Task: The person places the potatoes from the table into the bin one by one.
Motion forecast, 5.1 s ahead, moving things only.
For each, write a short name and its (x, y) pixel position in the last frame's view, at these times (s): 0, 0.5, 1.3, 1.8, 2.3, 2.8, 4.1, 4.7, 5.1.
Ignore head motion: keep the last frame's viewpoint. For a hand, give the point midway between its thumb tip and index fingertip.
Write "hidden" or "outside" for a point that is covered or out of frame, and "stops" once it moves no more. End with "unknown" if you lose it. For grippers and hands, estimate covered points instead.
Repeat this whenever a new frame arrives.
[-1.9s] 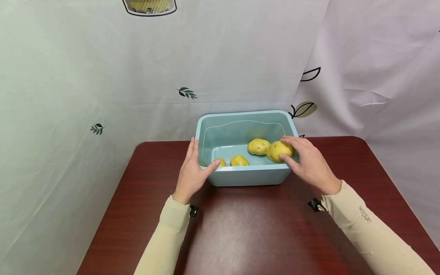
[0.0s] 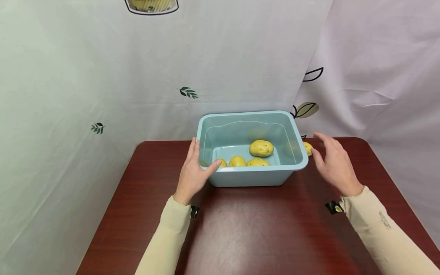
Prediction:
right hand: (313, 142) (315, 143) (312, 147) (308, 149) (307, 151) (305, 151) (304, 149) (305, 151) (308, 151)

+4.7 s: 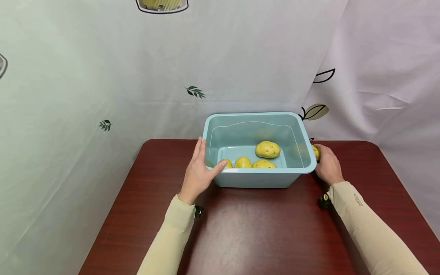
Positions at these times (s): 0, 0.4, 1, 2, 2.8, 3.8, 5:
yellow potato: (315, 153) (315, 152) (318, 152) (323, 148) (330, 144) (333, 141) (323, 140)
right hand: (312, 154) (316, 154) (321, 154) (327, 151) (335, 148) (338, 145) (329, 145)

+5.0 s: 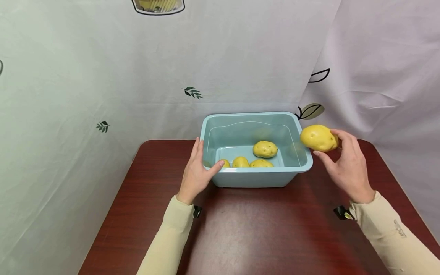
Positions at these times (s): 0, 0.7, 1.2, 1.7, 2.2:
yellow potato: (319, 138) (308, 141) (298, 144) (286, 147) (283, 149)
right hand: (325, 143) (314, 146) (303, 148) (291, 151) (288, 152)

